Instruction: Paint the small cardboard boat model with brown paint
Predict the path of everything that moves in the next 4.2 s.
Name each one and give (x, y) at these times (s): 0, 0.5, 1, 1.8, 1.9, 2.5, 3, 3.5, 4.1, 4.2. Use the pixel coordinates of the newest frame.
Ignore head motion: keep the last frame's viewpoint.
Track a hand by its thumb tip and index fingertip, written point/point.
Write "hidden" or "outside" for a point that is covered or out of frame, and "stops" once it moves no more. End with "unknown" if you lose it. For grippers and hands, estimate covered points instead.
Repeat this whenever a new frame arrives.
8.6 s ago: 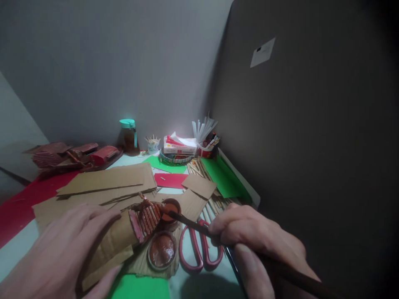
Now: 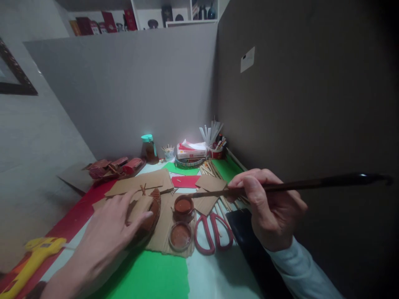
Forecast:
small cardboard boat model: (143, 214) (143, 217) (142, 220) (157, 216) (154, 216) (155, 218) stops

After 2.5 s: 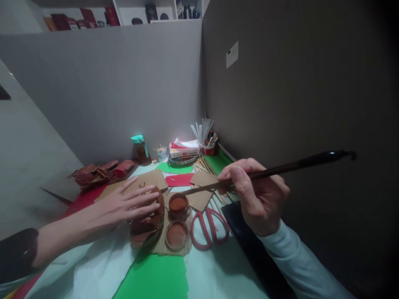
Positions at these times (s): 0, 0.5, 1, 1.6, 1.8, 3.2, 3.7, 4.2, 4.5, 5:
long dark paintbrush: (265, 173) (263, 174) (263, 173) (267, 173) (267, 172) hidden hidden (230, 181) (235, 180) (248, 177)
left hand: (135, 209)/(159, 206) (132, 209)/(157, 207) (122, 208)/(149, 207) (126, 211)/(151, 206) (128, 209)/(152, 205) (119, 225)/(133, 223) (118, 228)/(134, 226) (134, 213)/(139, 199) (141, 212)/(146, 199) (145, 217)/(152, 197)

